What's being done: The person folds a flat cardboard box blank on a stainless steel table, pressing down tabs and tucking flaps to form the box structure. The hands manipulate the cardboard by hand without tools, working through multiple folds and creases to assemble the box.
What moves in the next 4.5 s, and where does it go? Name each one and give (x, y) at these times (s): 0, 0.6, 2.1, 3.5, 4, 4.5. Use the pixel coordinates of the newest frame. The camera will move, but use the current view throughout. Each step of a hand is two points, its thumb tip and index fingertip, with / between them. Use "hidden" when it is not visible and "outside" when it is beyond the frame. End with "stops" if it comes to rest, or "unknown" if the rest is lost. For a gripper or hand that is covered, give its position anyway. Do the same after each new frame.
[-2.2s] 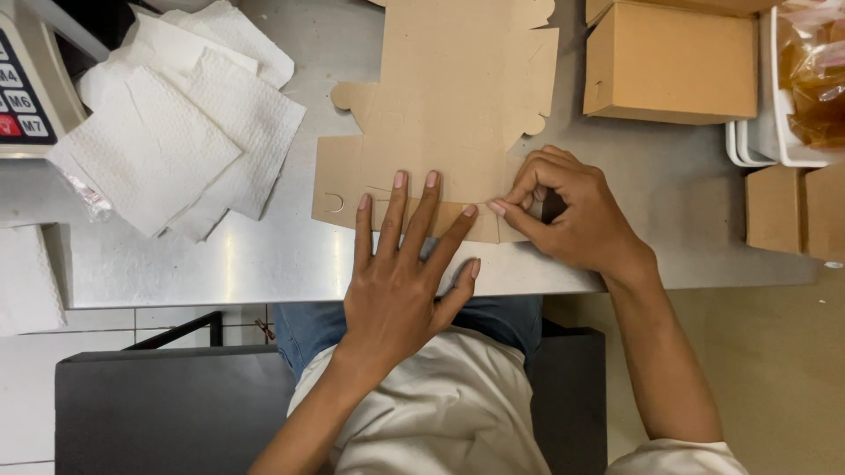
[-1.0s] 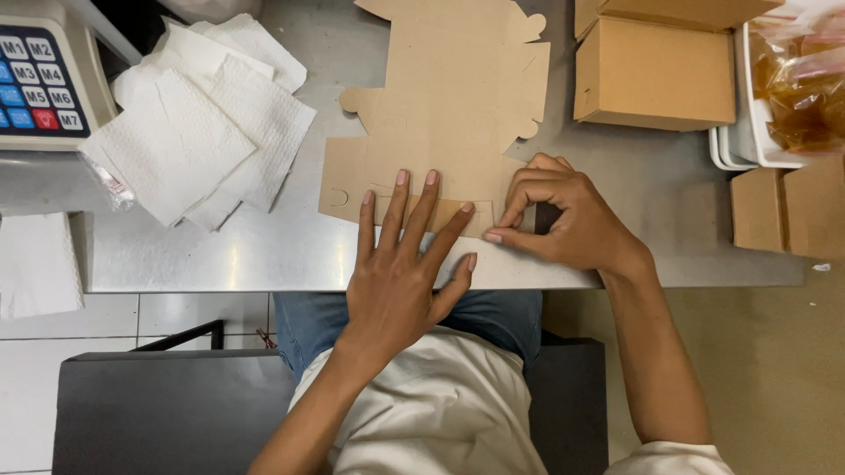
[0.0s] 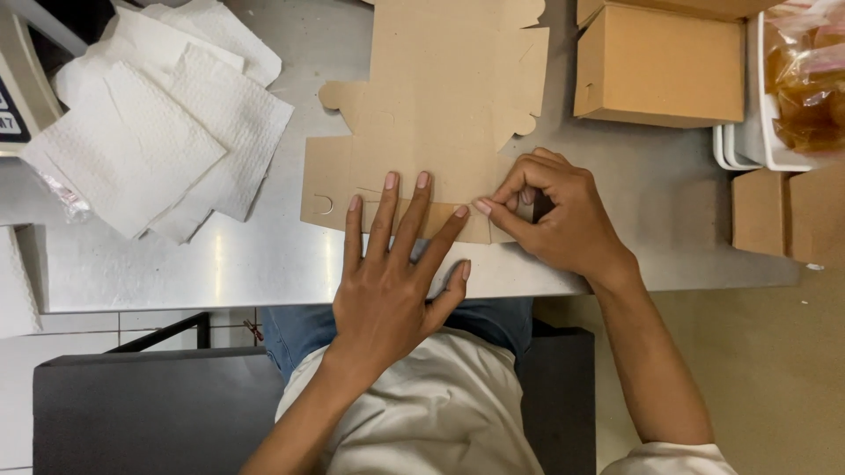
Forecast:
flat brown cardboard box blank: (437, 102) (437, 117) (440, 102) (459, 98) (456, 105) (447, 86)
left hand: (469, 257)/(467, 204) (468, 266)/(468, 214) (398, 259)/(394, 213) (377, 211)/(367, 191) (371, 237)/(371, 189) (368, 198)/(375, 184)
right hand: (477, 203)/(498, 210) (478, 245)/(482, 218) (380, 114)/(371, 130) (404, 212)/(399, 215) (409, 214)/(408, 218) (401, 214)/(403, 214)

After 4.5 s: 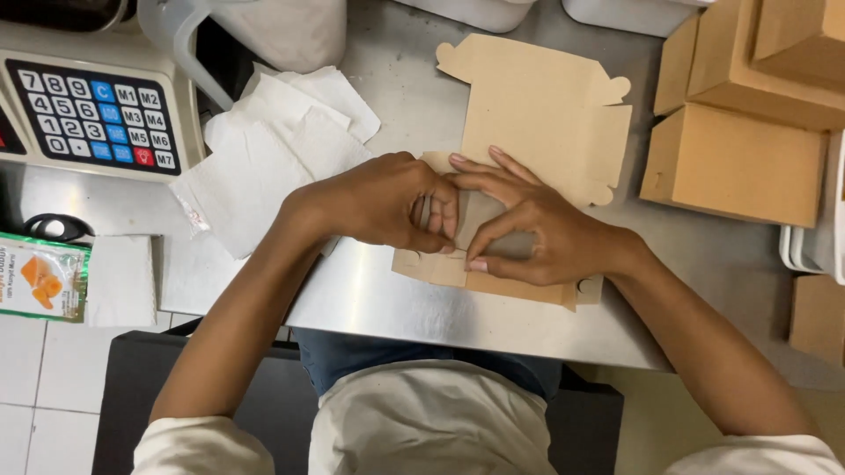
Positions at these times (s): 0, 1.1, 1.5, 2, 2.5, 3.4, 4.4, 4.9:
left hand: (443, 251)/(451, 239) (441, 279)/(449, 247) (443, 291)/(449, 249) (449, 263)/(452, 242) (452, 259)/(455, 240) (443, 286)/(455, 247) (451, 267)/(455, 246) (450, 260)/(452, 258)

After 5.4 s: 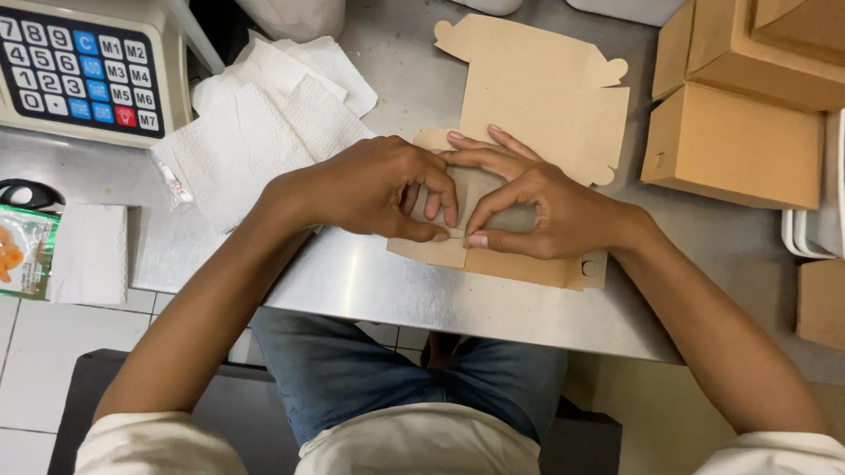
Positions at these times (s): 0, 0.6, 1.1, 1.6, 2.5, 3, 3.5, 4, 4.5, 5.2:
flat brown cardboard box blank: (531, 146) (515, 148) (512, 148) (524, 154) (532, 189) (535, 190) (535, 194) (532, 191) (533, 190) (546, 202)
left hand: (437, 240)/(446, 230) (431, 267)/(448, 229) (437, 248)/(446, 230) (451, 269)/(447, 234) (423, 257)/(453, 270) (462, 273)/(492, 235) (462, 304)/(484, 262) (467, 318)/(481, 264) (449, 329)/(476, 267) (527, 257)/(510, 241)
right hand: (471, 247)/(462, 248) (472, 247)/(461, 245) (470, 247)/(459, 245) (480, 239)/(468, 237) (599, 290)/(591, 266) (591, 293)/(616, 253) (588, 311)/(571, 301) (577, 315)/(561, 290) (566, 323)/(591, 289) (660, 274)/(623, 262)

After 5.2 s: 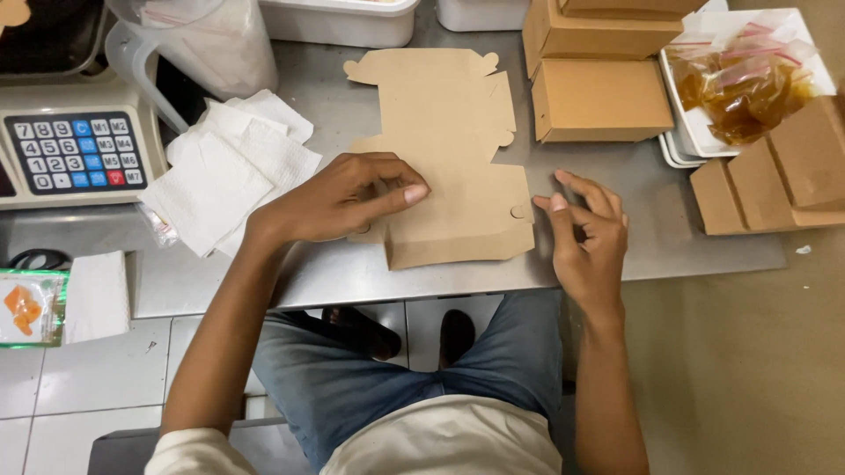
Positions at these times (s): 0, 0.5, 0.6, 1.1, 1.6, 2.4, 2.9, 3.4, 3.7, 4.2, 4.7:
left hand: (429, 196)/(428, 200) (485, 249)/(495, 152) (481, 251)/(492, 151) (471, 265)/(487, 145) (471, 212)/(467, 119) (435, 230)/(452, 108) (437, 229)/(452, 114) stops
right hand: (557, 199)/(531, 201) (534, 205)/(527, 173) (527, 206)/(522, 169) (519, 164)/(510, 150) (467, 174)/(456, 182) (469, 190)/(481, 191) (460, 202)/(480, 204) (448, 240)/(462, 234) (449, 258)/(466, 250) (461, 194)/(480, 198) (453, 220)/(468, 218)

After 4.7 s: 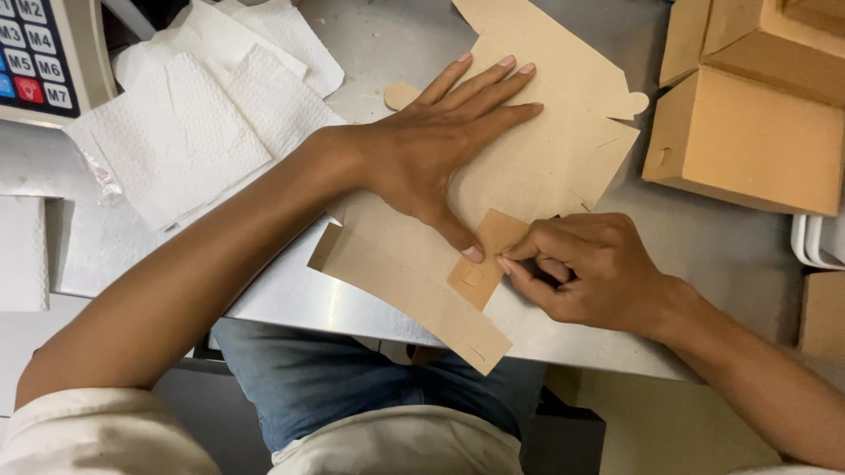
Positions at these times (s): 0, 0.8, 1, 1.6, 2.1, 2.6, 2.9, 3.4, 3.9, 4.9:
right hand: (502, 260)/(523, 265) (490, 299)/(515, 302) (534, 226)/(558, 241) (513, 236)/(551, 251) (488, 274)/(518, 279) (473, 306)/(527, 297) (562, 207)/(618, 264) (526, 218)/(589, 253) (490, 262)/(559, 284) (523, 238)/(584, 273)

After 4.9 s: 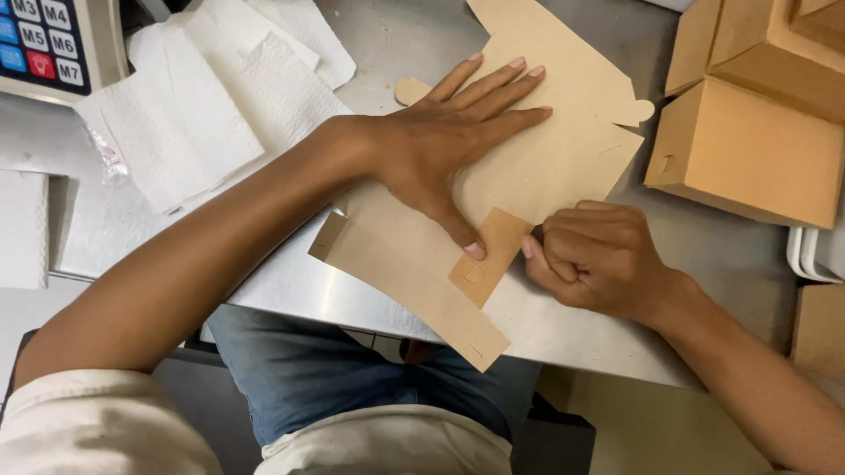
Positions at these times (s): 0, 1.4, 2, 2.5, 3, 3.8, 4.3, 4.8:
flat brown cardboard box blank: (494, 170) (491, 169) (491, 169) (496, 170) (493, 175) (483, 204) (480, 211) (495, 223)
left hand: (475, 264)/(552, 110) (479, 262)/(551, 110) (479, 262)/(551, 111) (480, 259)/(552, 111) (490, 240)/(546, 116) (360, 265)/(336, 206) (337, 293)/(341, 223) (374, 333)/(374, 229)
right hand: (526, 236)/(585, 273) (480, 275)/(494, 277) (470, 309)/(488, 307) (521, 218)/(538, 217) (496, 251)/(515, 255) (528, 254)/(519, 267) (521, 256)/(479, 217) (503, 267)/(411, 207)

